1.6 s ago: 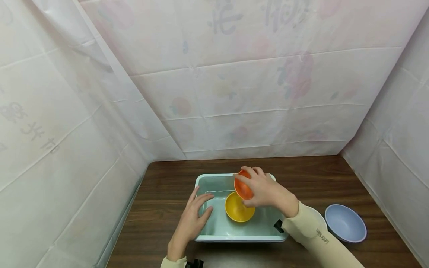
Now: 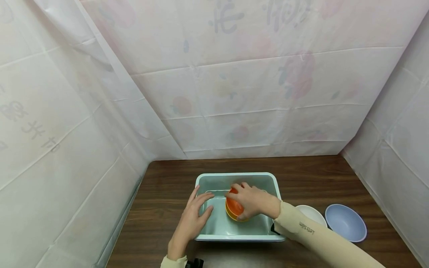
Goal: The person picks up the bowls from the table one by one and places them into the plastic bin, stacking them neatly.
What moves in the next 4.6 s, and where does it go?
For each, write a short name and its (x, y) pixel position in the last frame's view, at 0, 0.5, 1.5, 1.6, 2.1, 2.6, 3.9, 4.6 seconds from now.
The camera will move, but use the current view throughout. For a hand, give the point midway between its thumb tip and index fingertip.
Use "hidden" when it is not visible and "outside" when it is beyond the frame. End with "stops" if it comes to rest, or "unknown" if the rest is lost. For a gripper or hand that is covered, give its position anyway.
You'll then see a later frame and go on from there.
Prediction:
right hand: (225, 209) (225, 212) (224, 214) (224, 213) (224, 213) (226, 209) (243, 182) (271, 185)

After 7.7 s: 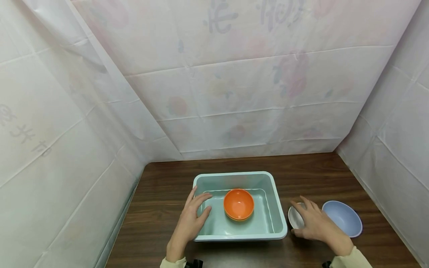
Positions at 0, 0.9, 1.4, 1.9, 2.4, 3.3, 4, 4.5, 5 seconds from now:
white bowl: (302, 218) (302, 218) (301, 217) (300, 210) (300, 203) (298, 190) (295, 182) (288, 178) (279, 175)
right hand: (286, 218) (286, 220) (285, 218) (284, 211) (285, 204) (282, 191) (279, 182) (273, 179) (263, 177)

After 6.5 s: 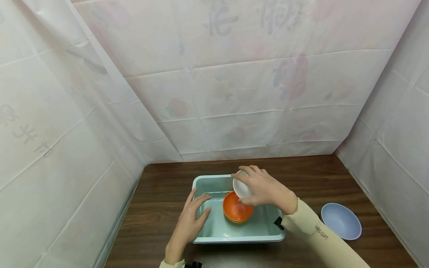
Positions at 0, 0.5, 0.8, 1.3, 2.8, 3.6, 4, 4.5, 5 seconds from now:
white bowl: (245, 185) (238, 188) (236, 193) (236, 196) (236, 203) stops
right hand: (231, 188) (224, 192) (222, 197) (221, 201) (221, 210) (222, 210) (223, 210) (226, 202) (232, 191)

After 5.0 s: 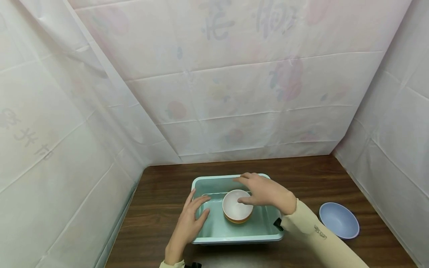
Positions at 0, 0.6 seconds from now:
right hand: (231, 192) (245, 185)

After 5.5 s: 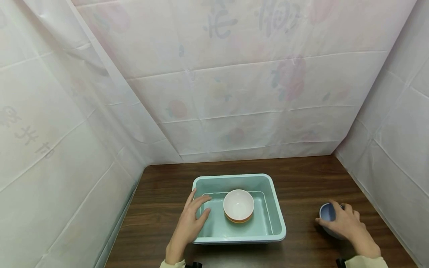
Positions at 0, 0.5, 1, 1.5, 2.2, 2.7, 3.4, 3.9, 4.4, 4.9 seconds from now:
light blue bowl: (337, 220) (335, 218) (331, 214) (328, 210) (325, 204) (320, 203) (316, 200) (314, 198) (312, 197) (310, 195)
right hand: (319, 210) (318, 208) (315, 205) (312, 201) (310, 196) (305, 197) (300, 196) (298, 194) (296, 193) (295, 191)

